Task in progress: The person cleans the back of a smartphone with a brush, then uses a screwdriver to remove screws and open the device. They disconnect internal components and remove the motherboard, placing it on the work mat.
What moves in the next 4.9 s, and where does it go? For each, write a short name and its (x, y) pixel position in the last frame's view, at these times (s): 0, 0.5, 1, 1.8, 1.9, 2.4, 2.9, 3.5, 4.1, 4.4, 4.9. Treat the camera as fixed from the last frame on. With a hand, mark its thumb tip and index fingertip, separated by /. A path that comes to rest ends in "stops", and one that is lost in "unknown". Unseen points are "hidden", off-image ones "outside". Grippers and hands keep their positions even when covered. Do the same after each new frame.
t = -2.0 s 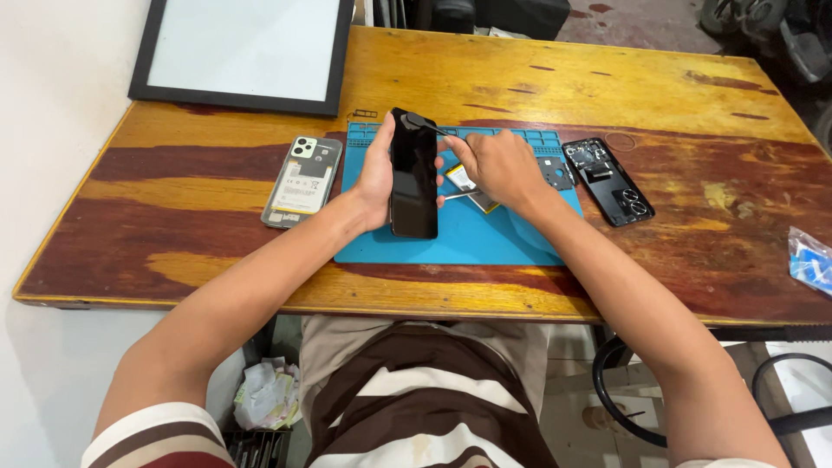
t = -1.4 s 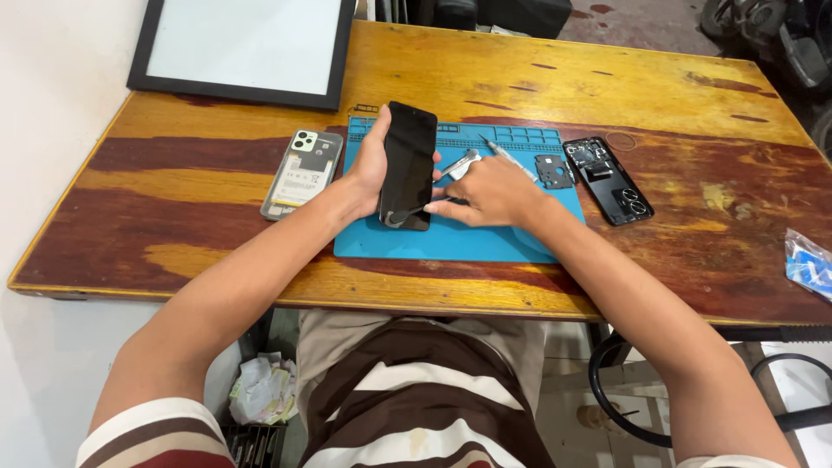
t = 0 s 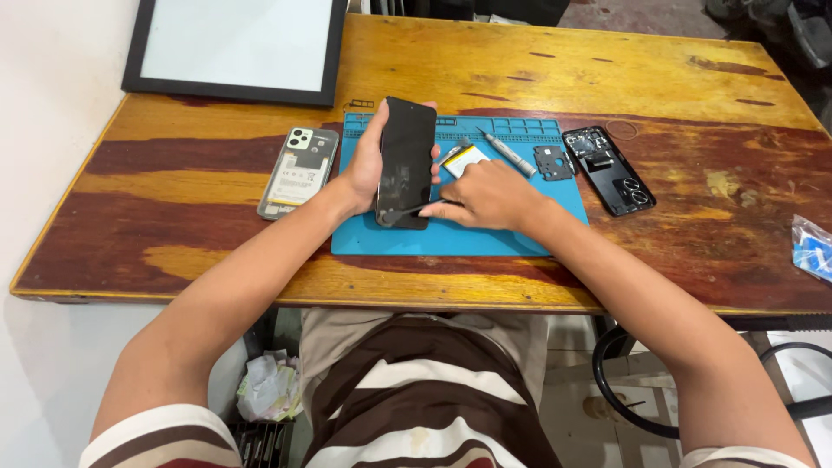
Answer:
black cleaning brush: (422, 208) (456, 123) (435, 186) (454, 185) (452, 204) (441, 179) (435, 175) (437, 159) (449, 128) (453, 117) (475, 92)
left hand: (384, 98)/(435, 107) (391, 103)/(442, 118) (397, 105)/(448, 117) (404, 108)/(451, 124) (403, 106)/(451, 123) (401, 108)/(449, 125) (400, 107)/(447, 123) (384, 97)/(435, 105) (393, 97)/(443, 106) (396, 94)/(446, 105) (404, 95)/(450, 142)
right hand: (428, 218)/(463, 207) (456, 135)/(492, 155) (446, 182)/(456, 193) (470, 163)/(490, 171) (463, 180)/(482, 182) (459, 167)/(490, 179) (440, 210)/(461, 169) (416, 176)/(459, 172) (424, 146)/(468, 167) (429, 138)/(467, 160) (448, 114)/(492, 143)

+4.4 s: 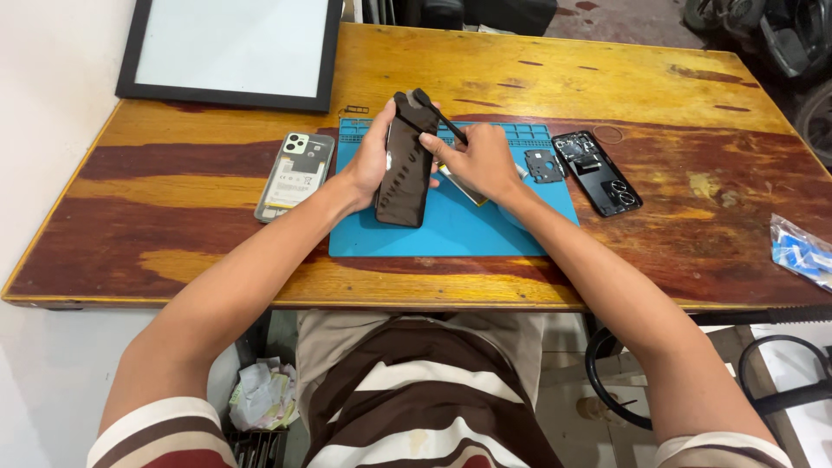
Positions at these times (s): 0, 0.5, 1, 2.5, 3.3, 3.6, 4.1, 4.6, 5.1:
black smartphone: (407, 160) (410, 166) (395, 151) (394, 156) (402, 168) (402, 172) (405, 178) (410, 182) (414, 184)
black cleaning brush: (446, 122) (467, 97) (464, 109) (423, 146) (428, 131) (431, 125) (441, 115) (449, 112) (454, 108)
left hand: (391, 100)/(440, 110) (399, 100)/(444, 145) (363, 90)/(420, 99) (359, 103)/(411, 103) (375, 108)/(426, 131) (382, 110)/(430, 135) (392, 116)/(440, 146) (396, 121)/(442, 158) (403, 122)/(446, 163)
right hand: (423, 142)/(460, 163) (441, 119)/(484, 147) (450, 131)/(462, 147) (411, 202)/(446, 183) (409, 180)/(453, 166) (411, 167)/(454, 161) (419, 149)/(456, 148) (428, 136)/(469, 153) (438, 132)/(474, 152)

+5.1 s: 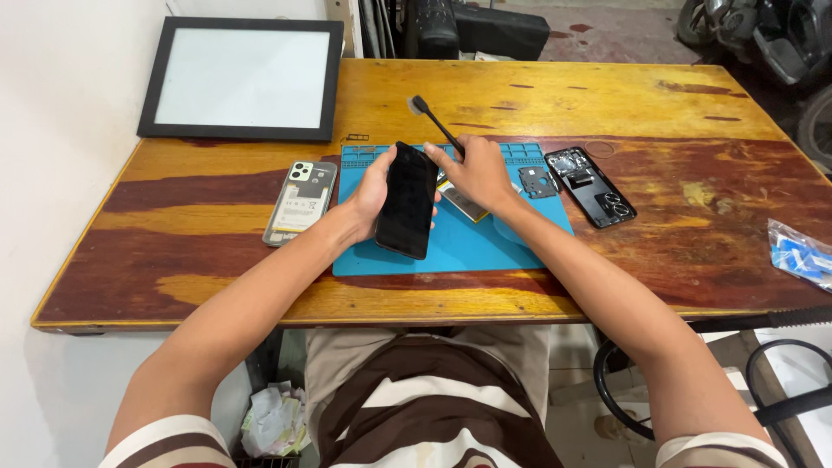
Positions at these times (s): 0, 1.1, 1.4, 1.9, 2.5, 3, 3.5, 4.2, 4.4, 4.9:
black smartphone: (407, 200) (381, 166) (382, 169) (384, 172) (381, 174) (386, 178) (396, 185) (406, 196) (407, 197) (412, 203)
black cleaning brush: (442, 127) (436, 159) (424, 167) (419, 175) (416, 176) (411, 174) (404, 171) (413, 151) (420, 142) (435, 123)
left hand: (394, 142)/(436, 179) (340, 119)/(392, 118) (346, 120)/(399, 136) (345, 127)/(395, 126) (344, 130)/(392, 131) (347, 139)/(393, 141) (365, 138)/(409, 154) (388, 142)/(437, 171) (388, 143)/(436, 174) (400, 146)/(447, 173)
right hand: (427, 150)/(463, 167) (421, 193)/(429, 194) (412, 212)/(446, 199) (410, 219)/(449, 199) (405, 216)/(441, 204) (402, 206)/(445, 204) (395, 196)/(439, 198) (404, 170)/(445, 184) (411, 160)/(449, 176) (436, 141)/(461, 157)

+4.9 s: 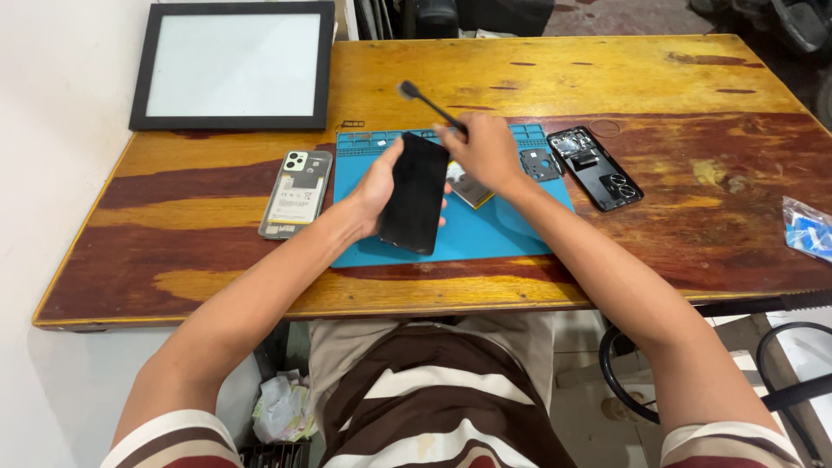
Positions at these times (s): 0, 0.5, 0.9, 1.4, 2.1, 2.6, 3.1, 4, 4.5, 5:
black smartphone: (413, 194) (400, 169) (392, 167) (391, 163) (388, 164) (394, 170) (405, 172) (418, 181) (422, 187) (423, 188)
black cleaning brush: (435, 109) (463, 117) (432, 156) (423, 187) (418, 182) (410, 190) (406, 178) (416, 142) (427, 127) (440, 110)
left hand: (399, 134)/(449, 161) (375, 111)/(429, 135) (362, 111)/(414, 131) (353, 115)/(405, 115) (353, 116)/(402, 117) (357, 119)/(404, 115) (372, 119)/(419, 130) (372, 120)/(447, 153) (384, 125)/(452, 159) (393, 127)/(451, 160)
right hand: (437, 128)/(463, 144) (464, 131)/(477, 148) (437, 167)/(450, 170) (414, 219)/(457, 198) (404, 221)/(453, 202) (395, 223)/(436, 200) (393, 201)/(428, 176) (401, 170)/(451, 171) (412, 153)/(449, 153) (421, 137)/(459, 144)

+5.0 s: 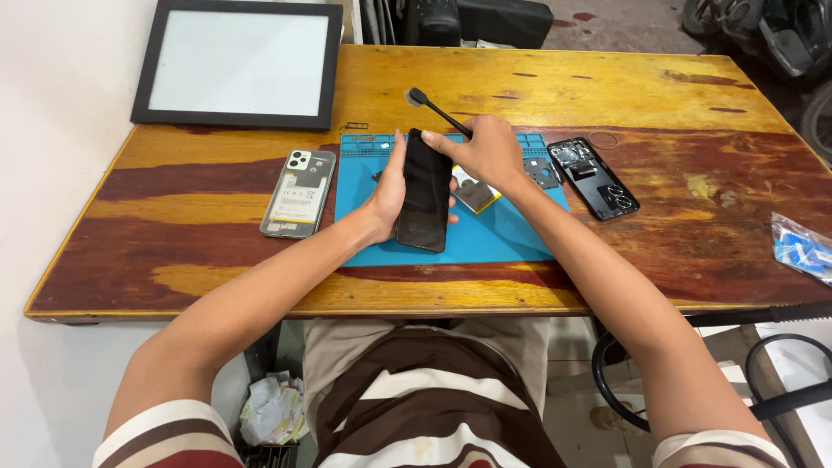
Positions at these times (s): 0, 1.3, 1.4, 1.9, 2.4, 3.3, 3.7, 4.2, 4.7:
black smartphone: (424, 190) (404, 170) (398, 167) (394, 167) (394, 168) (392, 165) (401, 165) (412, 170) (423, 179)
black cleaning brush: (443, 114) (451, 97) (425, 114) (414, 120) (412, 125) (411, 119) (412, 115) (420, 110) (437, 98)
left hand: (397, 128)/(452, 163) (372, 113)/(428, 114) (366, 107)/(429, 131) (355, 115)/(411, 119) (355, 120)/(407, 131) (353, 125)/(403, 136) (370, 121)/(416, 135) (386, 127)/(429, 142) (408, 132)/(446, 157)
right hand: (424, 140)/(460, 148) (418, 174)/(465, 121) (405, 216)/(441, 120) (405, 226)/(433, 124) (400, 232)/(428, 132) (382, 211)/(432, 132) (383, 205)/(434, 127) (393, 197)/(441, 126) (408, 177)/(458, 116)

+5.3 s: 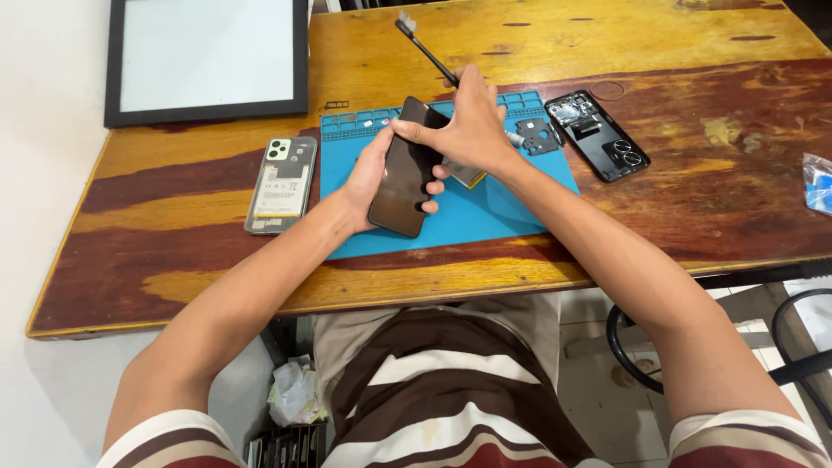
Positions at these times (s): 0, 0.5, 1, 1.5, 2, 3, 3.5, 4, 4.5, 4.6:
black smartphone: (408, 168) (412, 173) (415, 174) (395, 154) (381, 146) (403, 166) (409, 172) (413, 174) (385, 147) (379, 142)
black cleaning brush: (430, 56) (444, 47) (448, 42) (424, 56) (386, 99) (422, 70) (437, 52) (448, 39) (423, 74) (419, 80)
left hand: (397, 114)/(438, 146) (408, 116)/(444, 146) (406, 119)/(449, 147) (351, 102)/(418, 126) (337, 98)/(400, 110) (372, 119)/(430, 136) (383, 122)/(436, 149) (388, 122)/(442, 150) (344, 107)/(404, 115) (336, 98)/(403, 111)
right hand: (397, 134)/(450, 87) (410, 115)/(460, 76) (416, 105)/(465, 71) (398, 148)/(439, 75) (387, 213)/(417, 94) (395, 168)/(455, 73) (403, 135)/(464, 59) (410, 116)/(472, 55) (405, 151)/(443, 96) (401, 170)/(439, 97)

